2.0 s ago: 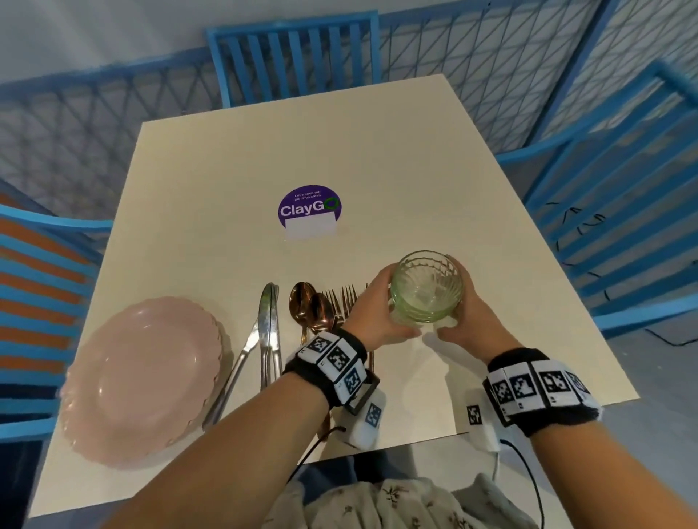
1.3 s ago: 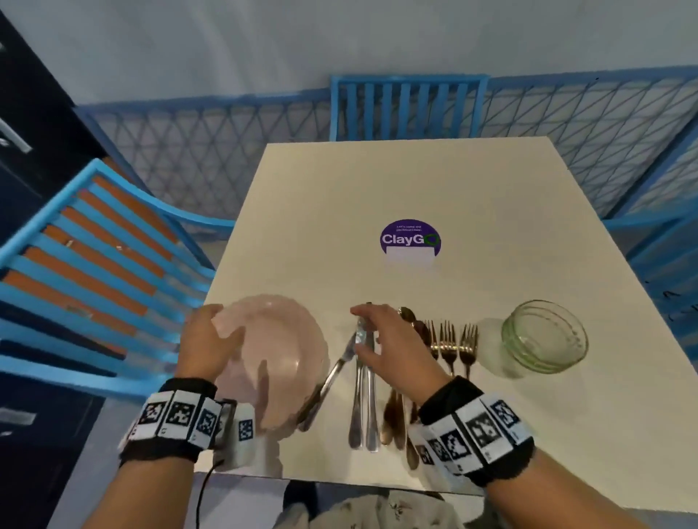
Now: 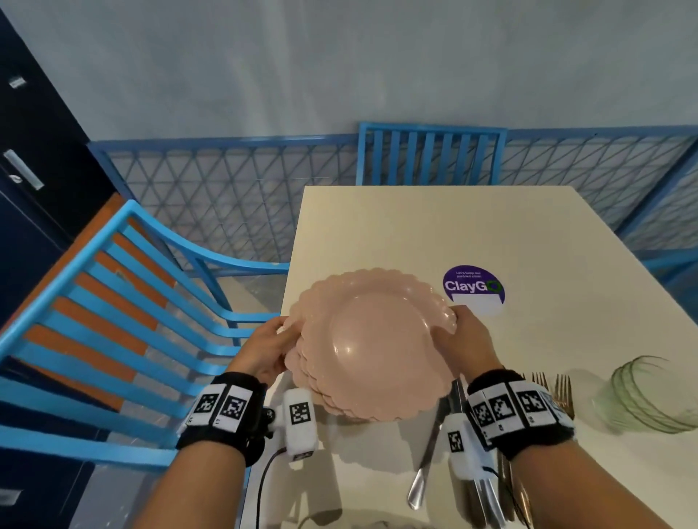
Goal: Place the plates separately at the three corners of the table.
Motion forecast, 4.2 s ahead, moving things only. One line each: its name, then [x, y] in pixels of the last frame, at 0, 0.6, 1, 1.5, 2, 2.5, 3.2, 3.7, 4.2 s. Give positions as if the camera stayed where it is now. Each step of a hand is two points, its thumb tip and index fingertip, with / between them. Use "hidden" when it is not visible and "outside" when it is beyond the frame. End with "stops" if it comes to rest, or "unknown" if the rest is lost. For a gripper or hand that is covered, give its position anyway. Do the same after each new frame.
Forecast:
pink scalloped plate: [373, 342] [443, 318] [443, 317] [411, 270] [424, 200] [446, 213] stops
pink scalloped plate: hidden hidden hidden hidden [357, 247] [358, 259] [359, 263] [366, 254] hidden
pink scalloped plate: hidden [336, 308] [337, 312] [365, 315] stops
left hand: [304, 321]/[307, 324] [305, 319]/[304, 321] [296, 337]/[296, 328] [337, 256]/[371, 258] [305, 228]/[319, 238] [310, 246]/[321, 250] [311, 249]/[321, 254] [311, 244]/[317, 248] unknown
right hand: [437, 328]/[440, 316] [500, 318]/[511, 307] [499, 318]/[510, 307] [468, 274]/[465, 270] [474, 192]/[478, 206] [462, 223]/[473, 234] [465, 227]/[474, 234] [419, 242]/[420, 245] unknown

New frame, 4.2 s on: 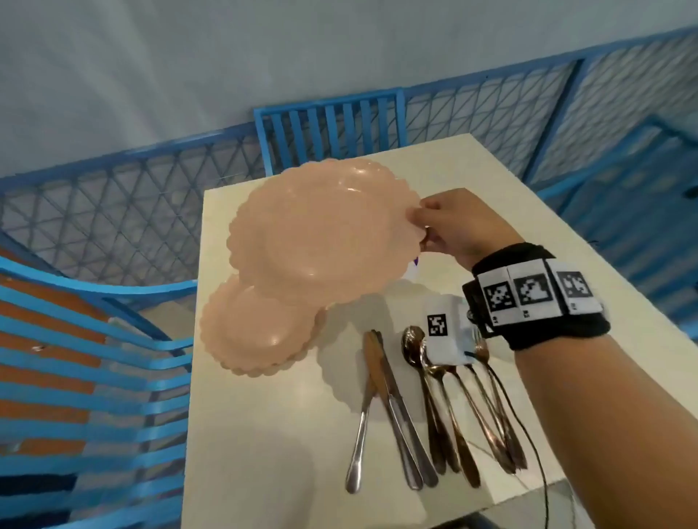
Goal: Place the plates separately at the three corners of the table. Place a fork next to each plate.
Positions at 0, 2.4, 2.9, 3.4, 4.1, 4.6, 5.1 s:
copper fork: hidden [464, 400] [464, 400] [462, 383] [472, 361] [383, 350] [271, 310]
copper fork: hidden [481, 393] [481, 393] [470, 377] [471, 358] [385, 347] [349, 340]
copper fork: hidden [497, 386] [497, 386] [479, 377] [476, 357] [389, 348] [349, 341]

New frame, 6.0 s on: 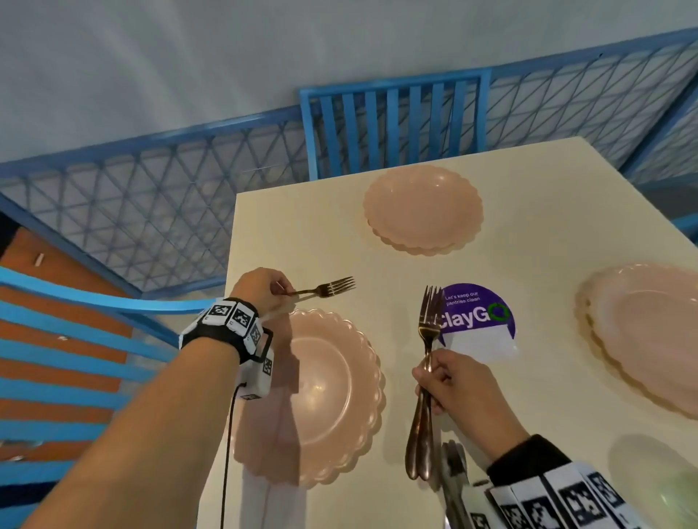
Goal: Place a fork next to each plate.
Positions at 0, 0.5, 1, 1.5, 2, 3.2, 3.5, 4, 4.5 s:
copper fork: [425, 382] [420, 386] [422, 391] [420, 339] [417, 341] [432, 154] [462, 135] [499, 175] [491, 199]
copper fork: [428, 382] [422, 386] [424, 391] [422, 337] [409, 319] [356, 128] [349, 145] [385, 191] [385, 206]
left hand: [295, 300]/[291, 297] [298, 288]/[288, 293] [300, 288]/[290, 293] [393, 318]/[394, 337] [400, 352]/[407, 348] [353, 152]/[367, 161] [348, 158]/[363, 162] [382, 201]/[396, 202] [381, 217]/[394, 219]
right hand: [411, 364]/[415, 372] [406, 369]/[410, 376] [407, 372]/[412, 381] [408, 324]/[410, 332] [425, 310]/[427, 311] [425, 163]/[416, 154] [451, 148]/[449, 144] [489, 185]/[499, 186] [487, 201]/[502, 197]

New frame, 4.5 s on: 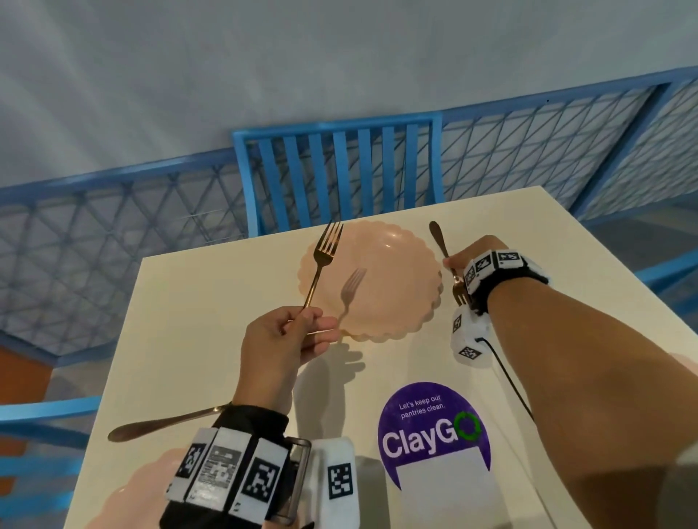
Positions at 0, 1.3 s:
copper fork: [449, 265] [467, 293]
copper fork: [310, 294] [285, 343]
left hand: [307, 308]/[324, 311] [270, 365]/[283, 380]
right hand: [446, 264]/[463, 257] [263, 354]/[245, 344]

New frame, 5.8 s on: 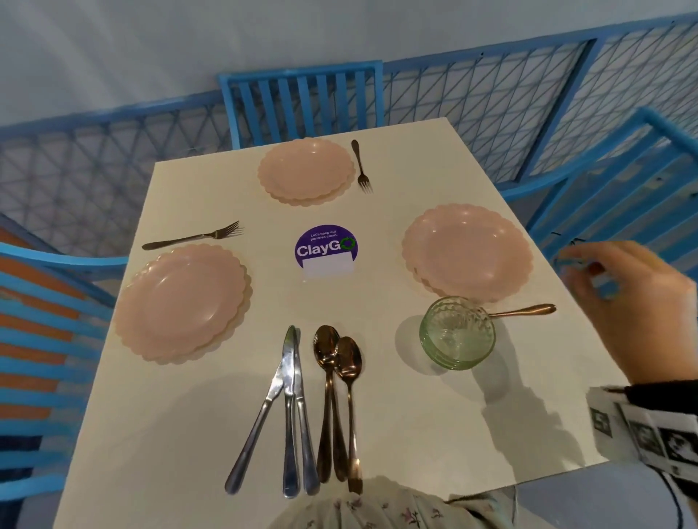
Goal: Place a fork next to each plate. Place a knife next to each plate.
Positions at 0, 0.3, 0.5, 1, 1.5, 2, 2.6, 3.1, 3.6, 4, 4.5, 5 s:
silver table knife: [256, 425] [256, 425] [256, 425] [267, 387] [240, 390] [171, 373] [186, 371] [183, 372] [183, 369] [182, 370] [177, 373] [124, 403]
silver table knife: [303, 412] [303, 412] [303, 412] [288, 380] [291, 380] [285, 318] [280, 329] [279, 335] [281, 332] [284, 336] [285, 340] [251, 321]
silver table knife: [289, 412] [289, 412] [289, 412] [284, 380] [288, 380] [282, 318] [277, 329] [276, 335] [278, 332] [281, 336] [282, 340] [248, 321]

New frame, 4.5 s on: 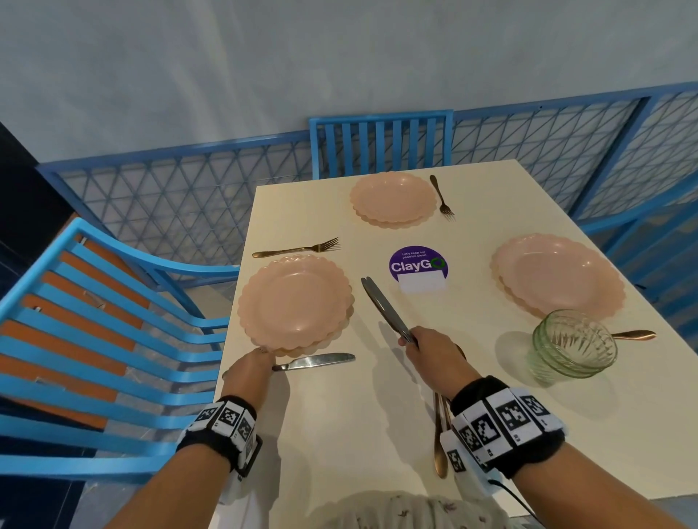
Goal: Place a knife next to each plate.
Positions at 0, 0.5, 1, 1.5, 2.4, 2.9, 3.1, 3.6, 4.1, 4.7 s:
silver table knife: [298, 363] [328, 361] [328, 361] [328, 361] hidden hidden hidden hidden hidden hidden
silver table knife: [410, 337] [389, 315] [390, 286] [371, 132] [338, 188] [333, 205] [332, 207] [328, 211] [326, 182] [329, 199]
silver table knife: [407, 337] [385, 315] [375, 289] [266, 235] [270, 188] [273, 190] [277, 193] [274, 196] [277, 194] [277, 201]
left hand: [269, 369]/[271, 368] [372, 303]/[385, 313] [380, 291]/[394, 294] [266, 239]/[276, 232] [270, 192]/[277, 185] [273, 194]/[280, 189] [277, 198]/[284, 193] [274, 201]/[281, 195] [278, 198]/[285, 193] [279, 205]/[286, 200]
right hand: [407, 335]/[404, 341] [386, 316]/[376, 316] [381, 280]/[374, 284] [375, 141]/[374, 144] [336, 187]/[343, 183] [330, 203]/[335, 204] [329, 202]/[334, 202] [327, 201]/[328, 208] [310, 210]/[315, 204] [327, 191]/[331, 194]

